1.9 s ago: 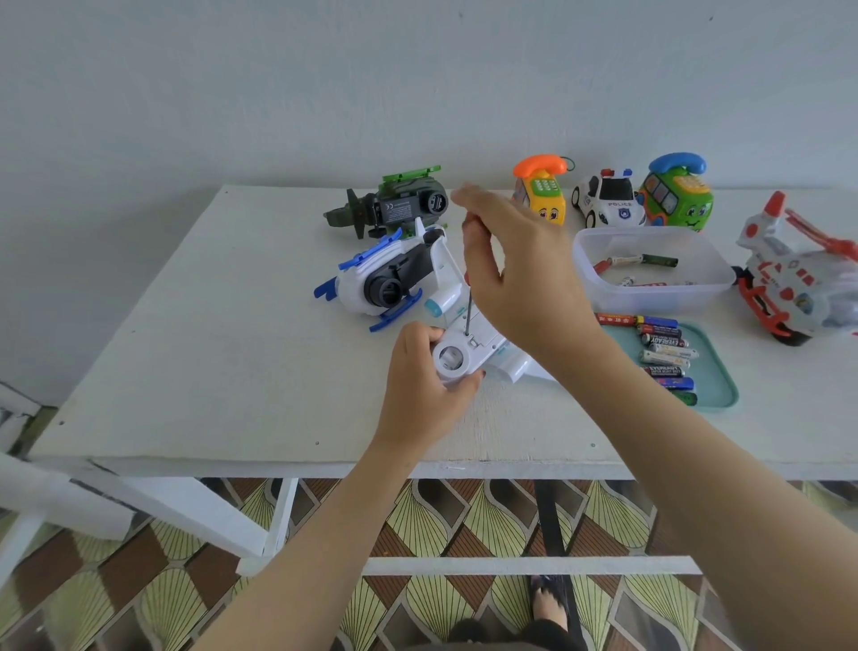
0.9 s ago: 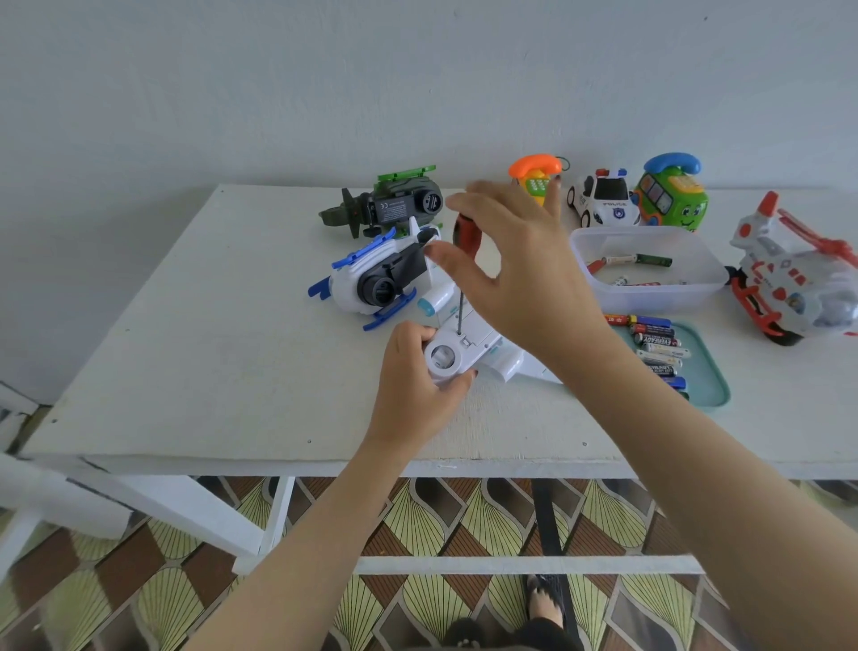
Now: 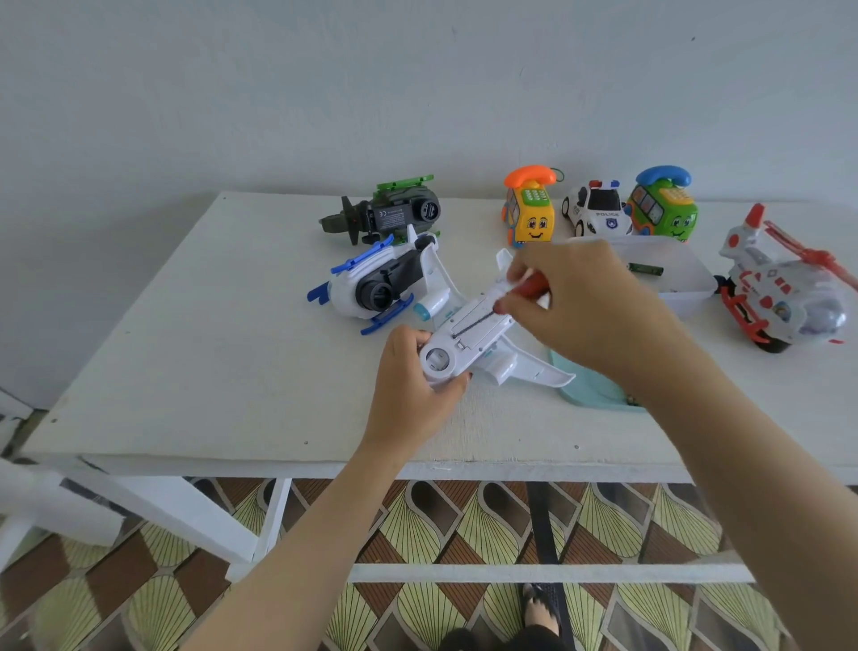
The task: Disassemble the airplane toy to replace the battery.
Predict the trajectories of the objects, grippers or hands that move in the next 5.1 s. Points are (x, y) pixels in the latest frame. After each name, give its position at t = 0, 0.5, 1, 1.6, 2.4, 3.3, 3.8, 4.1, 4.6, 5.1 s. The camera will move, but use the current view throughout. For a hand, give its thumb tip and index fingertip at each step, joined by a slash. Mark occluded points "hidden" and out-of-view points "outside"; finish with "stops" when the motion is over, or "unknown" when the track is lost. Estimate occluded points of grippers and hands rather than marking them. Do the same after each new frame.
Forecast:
white toy airplane: (472, 326) (476, 322) (475, 322) (479, 322) (463, 255) (457, 274) (451, 274) (452, 264) (461, 253) (462, 265)
red-handled screwdriver: (513, 298) (516, 375) (497, 393) (503, 386) (493, 355) (483, 348) (486, 347) (501, 351) (541, 379) (573, 352)
white battery cover: (473, 326) (473, 326) (473, 326) (473, 326) (473, 260) (462, 278) (465, 279) (474, 287) (530, 366) (530, 366)
left hand: (465, 375)/(431, 346) (466, 371)/(431, 344) (466, 372)/(431, 351) (469, 381)/(436, 348) (447, 308)/(443, 273) (448, 321)/(419, 298) (453, 320)/(420, 297) (452, 313)/(420, 286) (448, 297)/(426, 262) (456, 292)/(424, 260)
right hand: (500, 288)/(507, 279) (512, 362)/(529, 367) (502, 400)/(514, 418) (508, 395)/(524, 399) (487, 350)/(479, 385) (487, 342)/(478, 381) (485, 342)/(483, 378) (501, 347)/(492, 382) (539, 378)/(532, 413) (573, 346)/(564, 382)

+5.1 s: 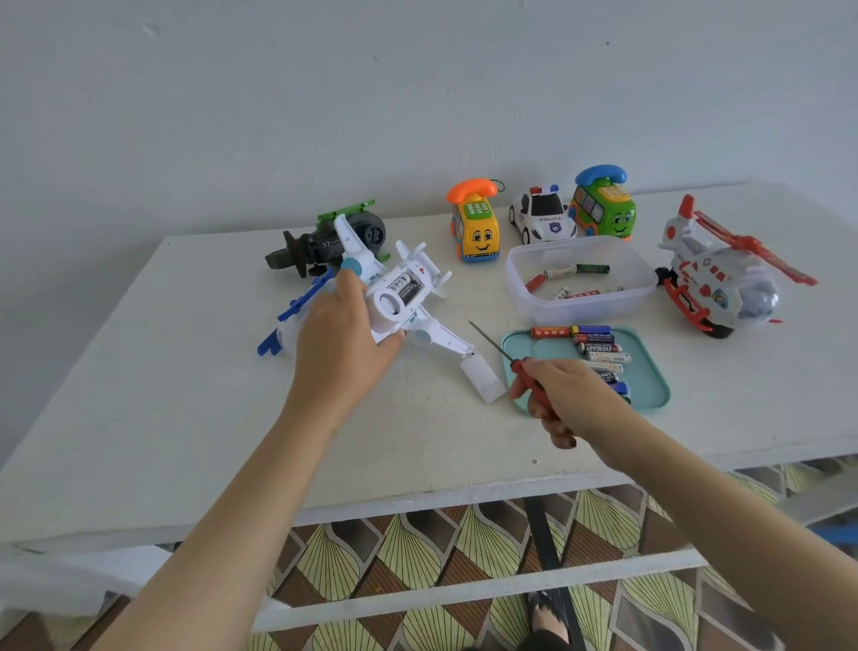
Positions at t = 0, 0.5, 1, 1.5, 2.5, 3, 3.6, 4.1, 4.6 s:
white toy airplane: (399, 291) (418, 247) (496, 198) (542, 184) (560, 204) (557, 196) (558, 191) (580, 152) (565, 181)
red-handled screwdriver: (517, 366) (542, 320) (614, 224) (638, 199) (645, 206) (623, 230) (611, 252) (615, 227) (610, 240)
black Eveready battery: (409, 291) (409, 291) (409, 291) (409, 291) (409, 291) (409, 291) (409, 291) (590, 155) (596, 178)
left hand: (397, 319)/(360, 292) (404, 296)/(373, 248) (479, 250)/(458, 198) (529, 229)/(508, 187) (543, 241)/(532, 202) (564, 232)/(527, 208) (557, 230)/(536, 202) (589, 173)/(547, 163) (548, 216)/(545, 185)
right hand: (517, 361)/(511, 398) (546, 322)/(536, 333) (614, 226)/(611, 229) (640, 197)/(630, 194) (651, 200)/(640, 203) (618, 225)/(616, 232) (609, 250)/(612, 256) (616, 223)/(613, 233) (609, 237)/(607, 246)

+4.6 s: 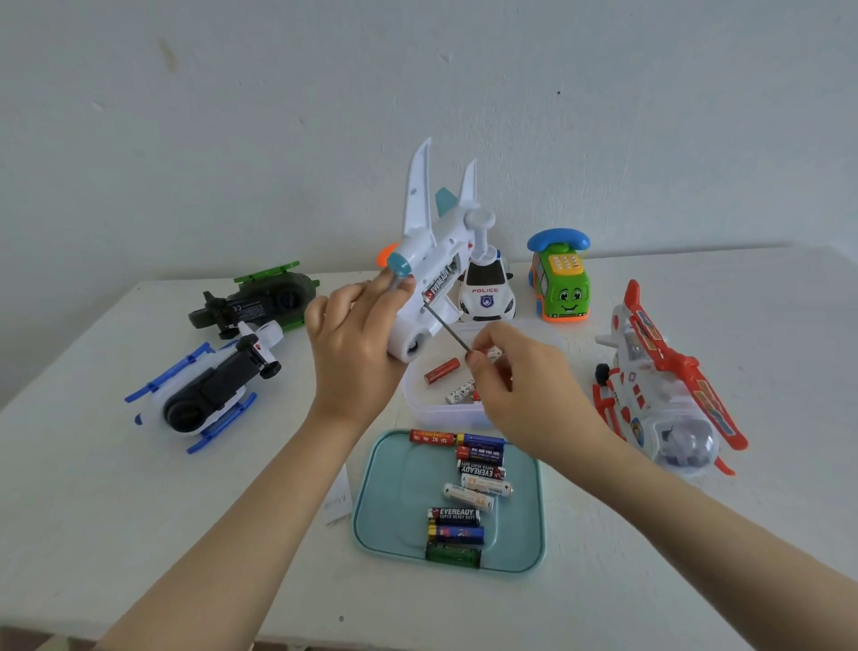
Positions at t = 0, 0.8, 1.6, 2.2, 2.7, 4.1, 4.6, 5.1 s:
white toy airplane: (433, 273) (442, 280) (434, 270) (430, 275) (432, 273) (453, 289) (446, 294) (428, 289)
red-handled screwdriver: (471, 352) (515, 366) (516, 288) (515, 277) (514, 273) (490, 310) (488, 326) (474, 325)
black Eveready battery: (441, 281) (449, 305) (514, 381) stops
white battery: (423, 273) (423, 273) (423, 273) (423, 273) (423, 273) (459, 296) (453, 314) (443, 379)
left hand: (416, 310)/(403, 279) (411, 309)/(408, 290) (421, 309)/(393, 265) (416, 323)/(390, 265) (417, 319)/(393, 264) (433, 320)/(419, 284) (417, 332)/(410, 294) (415, 338)/(387, 291)
right hand: (467, 349)/(468, 358) (510, 356)/(517, 372) (520, 286)/(515, 290) (518, 278)/(514, 278) (520, 275)/(513, 276) (494, 298)/(497, 304) (495, 316)/(500, 321) (476, 315)/(478, 319)

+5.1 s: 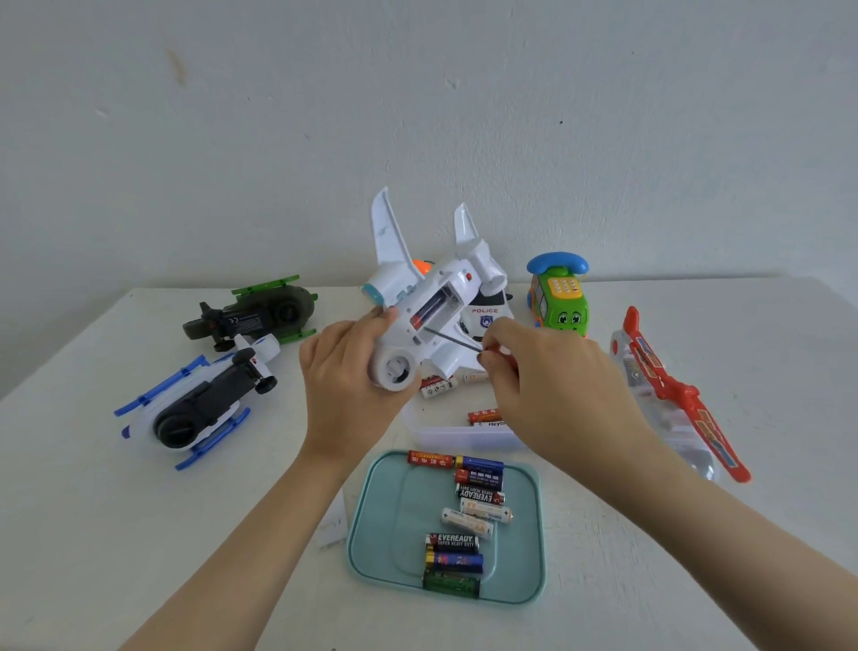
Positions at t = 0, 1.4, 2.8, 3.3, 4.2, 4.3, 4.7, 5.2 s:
white toy airplane: (432, 310) (459, 283) (265, 449) (267, 463) (271, 477) (267, 477) (254, 478) (256, 476)
red-handled screwdriver: (487, 353) (495, 326) (376, 541) stops
green battery: (452, 584) (452, 584) (452, 584) (452, 584) (317, 505) (280, 488) (279, 481) (278, 473)
left hand: (417, 358)/(391, 310) (436, 333)/(427, 302) (265, 519)/(216, 477) (272, 533)/(220, 494) (244, 548)/(234, 479) (245, 544)/(233, 482) (240, 540)/(224, 482) (242, 544)/(223, 483)
right hand: (482, 339)/(483, 342) (489, 319)/(490, 334) (389, 481)/(391, 489) (420, 570)/(411, 558) (301, 516)/(293, 499) (267, 497)/(264, 482) (277, 479)/(262, 492) (259, 521)/(257, 505)

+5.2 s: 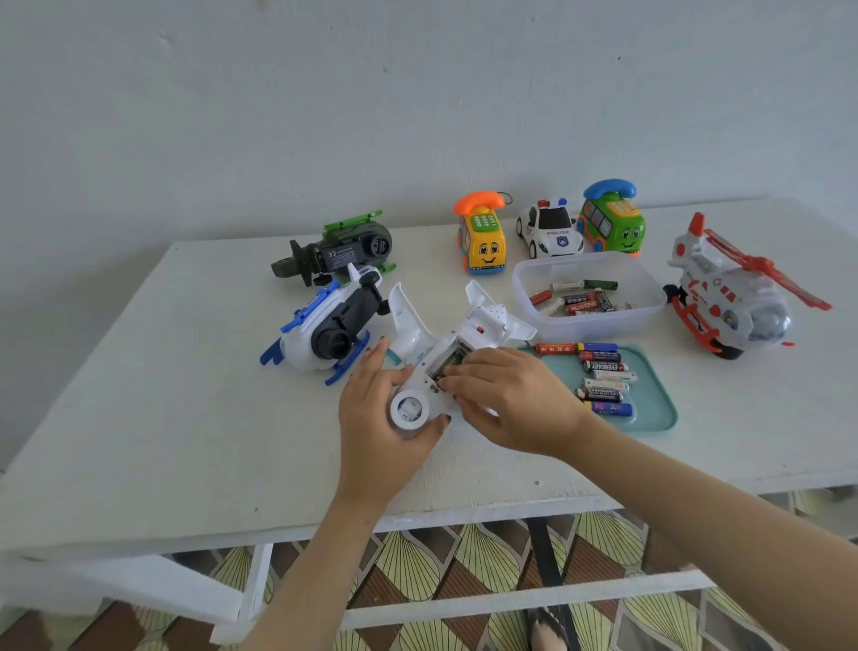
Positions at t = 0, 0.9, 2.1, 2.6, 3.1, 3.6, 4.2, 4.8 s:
blue and yellow battery: (609, 408) (609, 408) (603, 407) (562, 360) (437, 377) (447, 380) (453, 377) (454, 376)
right hand: (459, 394)/(446, 385) (458, 392)/(444, 388) (610, 398)/(593, 392) (559, 365)/(553, 353) (455, 384)/(445, 382) (453, 385)/(453, 389) (471, 392)/(455, 379) (595, 387)/(578, 385)

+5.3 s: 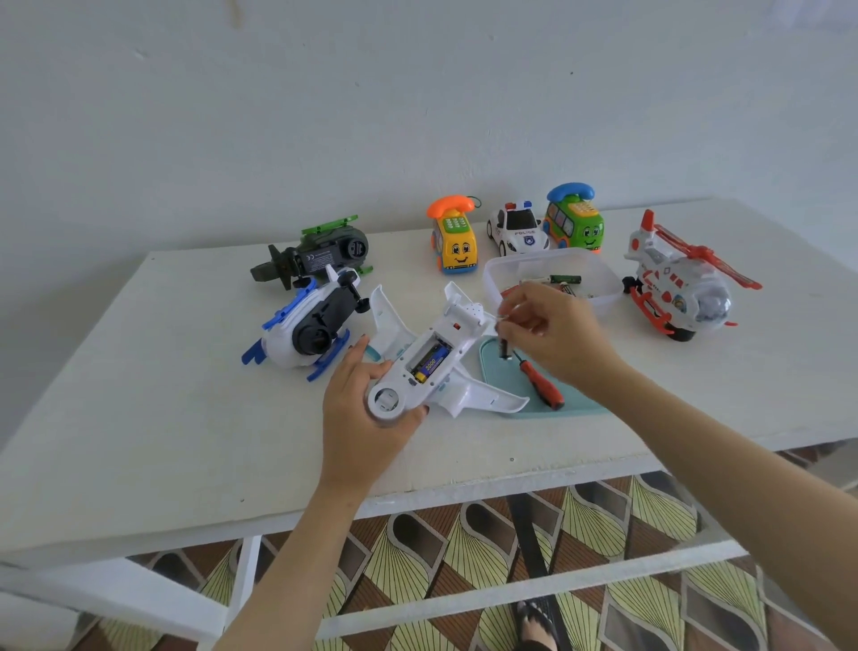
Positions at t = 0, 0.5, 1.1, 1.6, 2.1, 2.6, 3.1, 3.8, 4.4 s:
white toy airplane: (428, 358) (422, 357) (420, 357) (382, 334) (364, 329) (396, 340) (414, 353) (419, 356) (422, 356)
white battery cover: hidden hidden hidden (461, 383) (457, 372) (447, 362) (448, 335) (415, 355) (421, 353)
black Eveready battery: (505, 342) (421, 354) (414, 353) (363, 328) (363, 328) (363, 328) (363, 328) hidden hidden
left hand: (425, 407)/(392, 372) (424, 410)/(392, 371) (421, 404)/(392, 367) (393, 383)/(352, 359) (380, 373)/(336, 355) (404, 387)/(370, 358) (418, 396)/(385, 361) (429, 404)/(399, 352) (429, 405)/(402, 349)
right hand: (499, 326)/(501, 317) (437, 338)/(441, 341) (440, 342)/(434, 338) (531, 325)/(513, 324) (442, 365)/(465, 375) (454, 353)/(453, 356) (440, 327)/(436, 326) (436, 363)/(438, 366) (444, 359)/(441, 367)

